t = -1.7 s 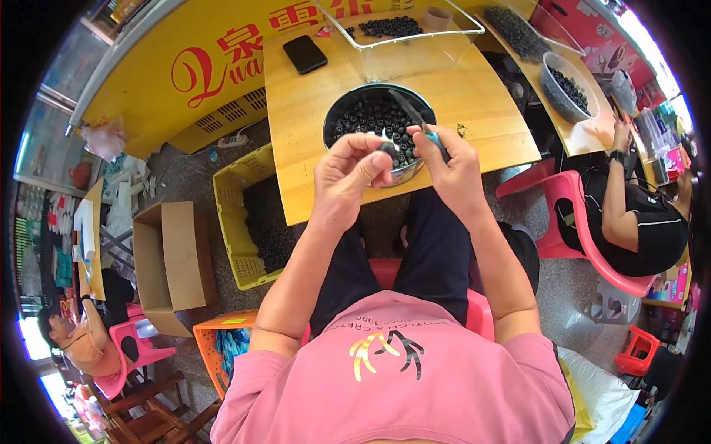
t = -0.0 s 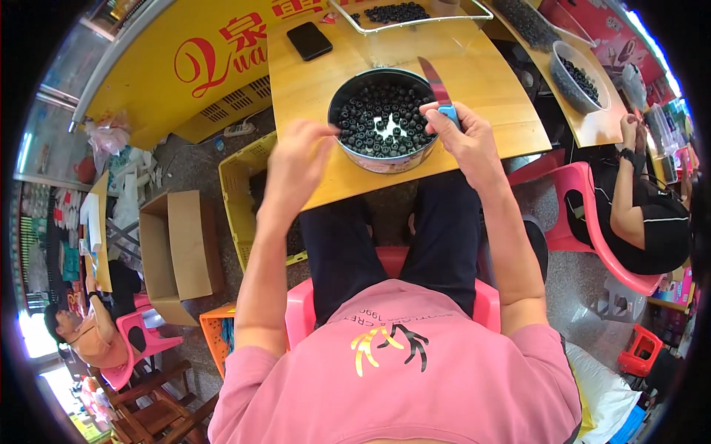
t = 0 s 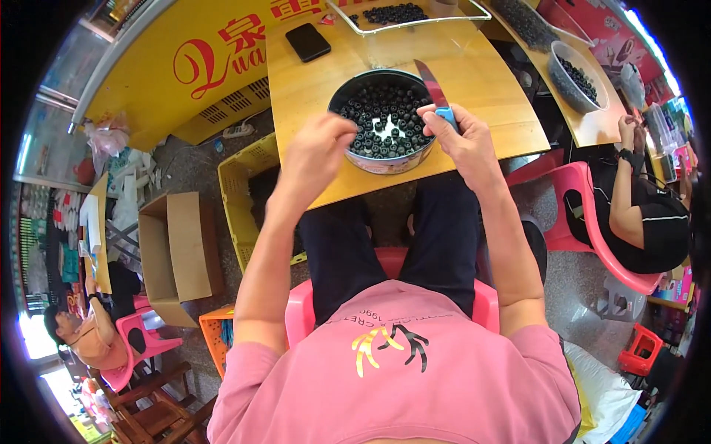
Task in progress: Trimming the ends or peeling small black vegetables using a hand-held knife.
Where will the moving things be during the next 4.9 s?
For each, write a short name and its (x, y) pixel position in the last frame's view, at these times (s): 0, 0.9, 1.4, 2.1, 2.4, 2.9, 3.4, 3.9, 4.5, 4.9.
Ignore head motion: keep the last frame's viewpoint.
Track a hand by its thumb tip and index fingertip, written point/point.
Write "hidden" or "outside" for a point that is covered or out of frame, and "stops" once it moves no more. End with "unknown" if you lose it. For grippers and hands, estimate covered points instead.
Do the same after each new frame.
blue-handled knife: (441, 103) (423, 109) (418, 110) (394, 126) (413, 107) (417, 109) (444, 112) (449, 111) (430, 105) (425, 107)
small round black vegetable: hidden (393, 129) (388, 127) (379, 127) (377, 130) (342, 138) hidden hidden hidden hidden
left hand: (344, 139)/(342, 131) (397, 141)/(393, 125) (389, 137)/(389, 124) (379, 134)/(378, 122) (377, 138)/(377, 127) (336, 149)/(331, 136) (355, 128)/(356, 123) (395, 124)/(392, 109) (399, 131)/(393, 116) (397, 133)/(390, 118)
right hand: (432, 115)/(424, 110) (405, 122)/(396, 119) (407, 125)/(399, 118) (413, 128)/(404, 112) (405, 121)/(397, 118) (407, 118)/(394, 118) (434, 120)/(426, 117) (436, 120)/(426, 115) (412, 118)/(402, 111) (410, 115)/(400, 109)

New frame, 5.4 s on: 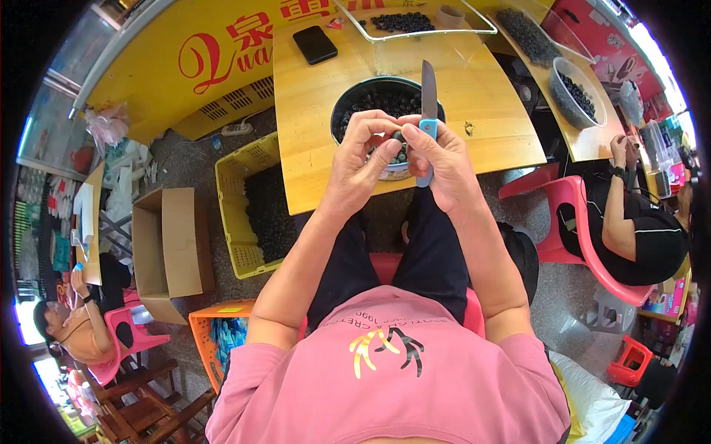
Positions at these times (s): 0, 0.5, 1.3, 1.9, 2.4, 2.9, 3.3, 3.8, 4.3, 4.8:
blue-handled knife: (428, 117) (403, 136) (404, 138) (423, 125) (425, 123) (395, 141) (397, 139) (379, 139) (399, 116) (446, 105)
small round black vegetable: (398, 137) (387, 127) (387, 129) (395, 135) (394, 139) (386, 132) (383, 131) (362, 136) (372, 133) (278, 163)
left hand: (398, 143)/(397, 131) (384, 132)/(386, 122) (387, 137)/(386, 125) (395, 146)/(394, 132) (394, 149)/(392, 135) (381, 139)/(384, 129) (379, 139)/(381, 131) (357, 144)/(357, 136) (367, 143)/(372, 129) (284, 174)/(279, 159)
right hand: (413, 128)/(403, 123) (409, 144)/(410, 130) (411, 145)/(411, 129) (407, 138)/(407, 137) (409, 131)/(401, 135) (404, 148)/(404, 135) (407, 145)/(405, 133) (389, 148)/(385, 136) (385, 129)/(380, 130) (427, 115)/(415, 117)

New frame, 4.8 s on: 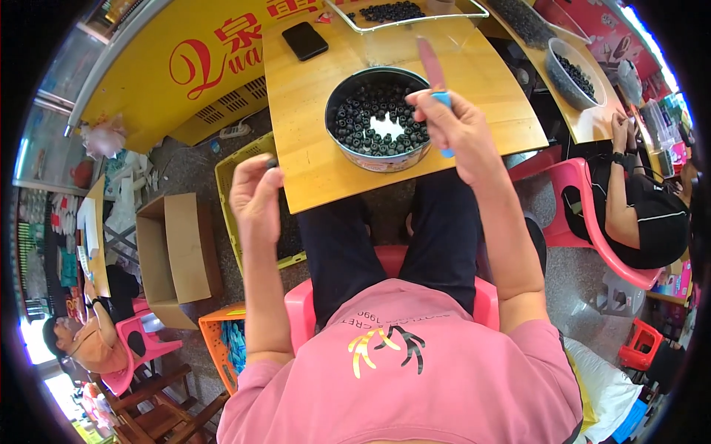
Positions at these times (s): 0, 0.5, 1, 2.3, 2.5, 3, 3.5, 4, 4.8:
blue-handled knife: (439, 91) (453, 108) (447, 111) (430, 105) (430, 103) (401, 128) (397, 129) (401, 114) (453, 109)
small round black vegetable: hidden hidden hidden (393, 132) (393, 131) (384, 123) (375, 125) (377, 142) hidden
left hand: (279, 174)/(272, 160) (388, 138)/(390, 132) (397, 121)/(398, 108) (393, 140)/(391, 128) (391, 139)/(390, 128) (381, 130)/(379, 124) (377, 134)/(374, 125) (376, 151)/(374, 138) (365, 127)/(367, 121)
right hand: (420, 103)/(408, 105) (440, 116)/(430, 115) (431, 118)/(422, 117) (411, 120)/(403, 118) (408, 122)/(400, 117) (405, 135)/(401, 120) (404, 135)/(402, 119) (388, 125)/(373, 124) (439, 119)/(430, 115)

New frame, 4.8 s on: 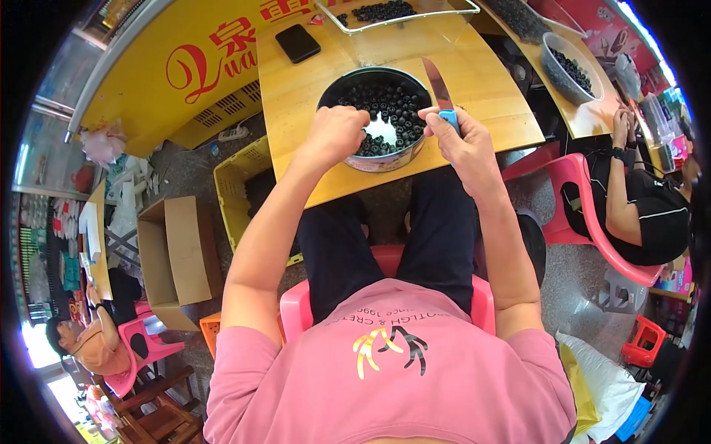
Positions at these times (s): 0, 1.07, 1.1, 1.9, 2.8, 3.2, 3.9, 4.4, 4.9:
blue-handled knife: (446, 107) (425, 103) (425, 103) (395, 127) (411, 109) (394, 130) (394, 130) (404, 125) (407, 117)
small round black vegetable: hidden (390, 119) (389, 120) (380, 125) (382, 128) (377, 127) (379, 124) (379, 136) (382, 139)
left hand: (360, 127)/(362, 121) (390, 129)/(388, 116) (390, 132)/(389, 118) (380, 133)/(379, 123) (380, 140)/(378, 127) (378, 135)/(376, 125) (376, 131)/(378, 121) (375, 142)/(374, 132) (376, 149)/(375, 135)
right hand: (431, 118)/(423, 114) (400, 118)/(399, 117) (399, 119)/(397, 118) (404, 134)/(402, 123) (395, 123)/(388, 128) (395, 136)/(398, 126) (402, 137)/(402, 126) (406, 131)/(407, 120) (389, 122)/(382, 141)

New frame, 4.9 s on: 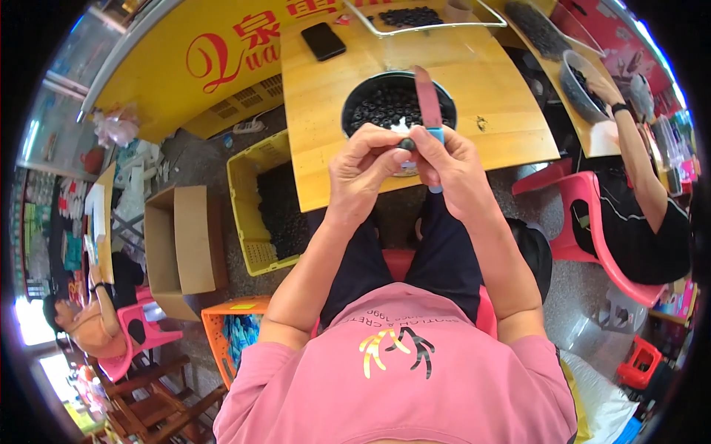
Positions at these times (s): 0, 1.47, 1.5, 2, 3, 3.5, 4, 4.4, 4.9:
blue-handled knife: (433, 124) (437, 121) (440, 118) (431, 125) (409, 143) (416, 133) (476, 119) (473, 126) (448, 118)
small round black vegetable: (407, 144) (406, 154) (404, 145) (402, 145) (393, 139) (406, 153) hidden hidden hidden
left hand: (400, 154)/(400, 140) (400, 164)/(401, 151) (400, 161)/(401, 148) (399, 156)/(398, 141) (389, 148)/(389, 134) (397, 158)/(397, 146) (283, 152)/(275, 140) (395, 136)/(396, 130) (419, 134)/(417, 119)
right hand: (415, 128)/(407, 146) (433, 132)/(431, 127) (431, 131)/(430, 128) (417, 134)/(406, 143) (418, 150)/(413, 132) (423, 144)/(421, 128) (470, 124)/(469, 116) (467, 134)/(468, 125) (433, 125)/(427, 131)

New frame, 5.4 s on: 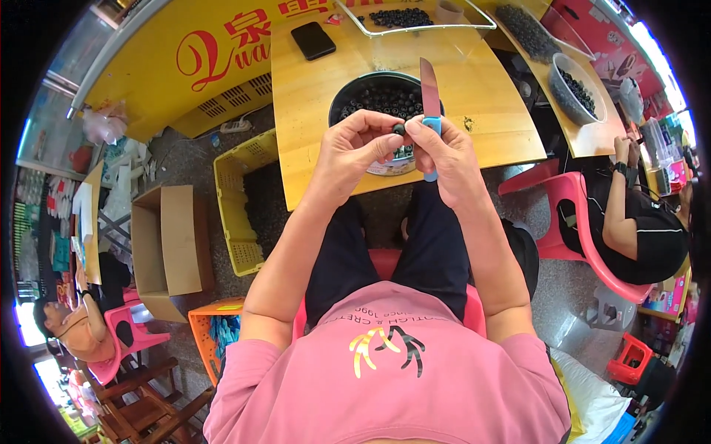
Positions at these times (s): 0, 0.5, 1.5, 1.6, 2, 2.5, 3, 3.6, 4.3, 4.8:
blue-handled knife: (431, 114) (431, 114) (403, 134) (405, 135) (421, 120) (436, 114) (453, 118) (449, 122) (441, 119) (429, 119)
small round black vegetable: (399, 130) (398, 133) (387, 130) (389, 130) (395, 134) (317, 141) hidden hidden hidden hidden
left hand: (400, 139)/(399, 122) (395, 138)/(398, 128) (388, 135)/(389, 128) (390, 135)/(390, 129) (393, 141)/(393, 131) (319, 150)/(317, 139) (383, 135)/(379, 129) (385, 132)/(385, 128) (401, 131)/(402, 119) (399, 139)/(399, 129)
right hand: (414, 122)/(409, 128) (411, 129)/(408, 133) (412, 141)/(410, 123) (413, 141)/(411, 124) (410, 130)/(403, 139) (424, 122)/(415, 127) (444, 124)/(437, 125) (440, 128)/(432, 129) (428, 124)/(418, 126) (409, 130)/(405, 131)

